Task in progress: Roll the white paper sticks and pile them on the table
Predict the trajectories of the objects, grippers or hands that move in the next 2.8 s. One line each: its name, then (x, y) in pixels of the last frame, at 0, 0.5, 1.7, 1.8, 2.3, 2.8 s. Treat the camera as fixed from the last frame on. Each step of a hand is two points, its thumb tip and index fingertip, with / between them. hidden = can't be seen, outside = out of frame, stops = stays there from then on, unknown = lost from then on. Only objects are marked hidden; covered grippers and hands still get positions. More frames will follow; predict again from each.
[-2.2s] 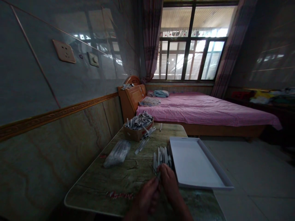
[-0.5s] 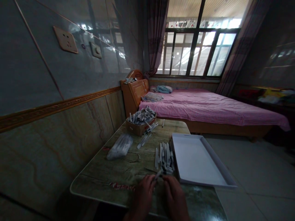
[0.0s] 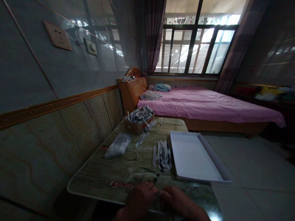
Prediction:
white translucent stick: (159, 193) hidden (153, 171) (150, 172) (153, 175) (159, 178)
left hand: (155, 193)/(155, 199) (157, 200)/(155, 209) (154, 175)/(157, 171) (153, 175)/(153, 169) (153, 182)/(147, 167) (158, 193)/(157, 180)
right hand: (158, 192)/(164, 210) (157, 196)/(164, 213) (168, 186)/(166, 187) (166, 187)/(165, 189) (166, 180)/(161, 172) (167, 194)/(162, 192)

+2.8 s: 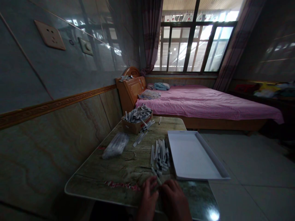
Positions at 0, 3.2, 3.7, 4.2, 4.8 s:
white translucent stick: (157, 177) (137, 168) (133, 170) stops
left hand: (156, 191)/(155, 179) (139, 168)/(141, 168) (137, 168)/(140, 169) unknown
right hand: (165, 193)/(160, 190) (148, 176)/(150, 185) unknown

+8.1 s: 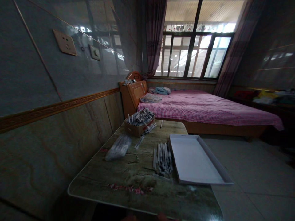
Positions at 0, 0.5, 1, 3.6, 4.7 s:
white translucent stick: (139, 142) (139, 142) (139, 142) (140, 155) (143, 173)

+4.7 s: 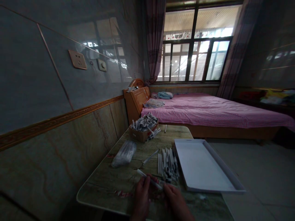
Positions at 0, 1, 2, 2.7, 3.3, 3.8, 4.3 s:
white translucent stick: (149, 179) (147, 180) (144, 179) (146, 179) (145, 179) (141, 178) (145, 179)
left hand: (149, 176)/(152, 179) (148, 176)/(151, 180) (146, 176)/(147, 178) (148, 177)/(148, 178) (146, 176)/(148, 180) (142, 175)/(145, 178) (145, 175)/(148, 180)
right hand: (163, 182)/(163, 196) (162, 185)/(163, 196) (175, 185)/(172, 185) (172, 185)/(168, 183) (175, 201)/(174, 207) (181, 198)/(183, 207) (168, 183)/(168, 191)

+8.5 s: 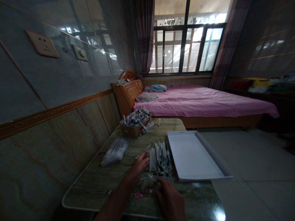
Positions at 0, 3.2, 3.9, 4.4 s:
white translucent stick: (144, 152) (144, 177) stops
left hand: (149, 159)/(149, 153) (143, 176)/(145, 177) stops
right hand: (161, 191)/(157, 183) (162, 180)/(161, 181) stops

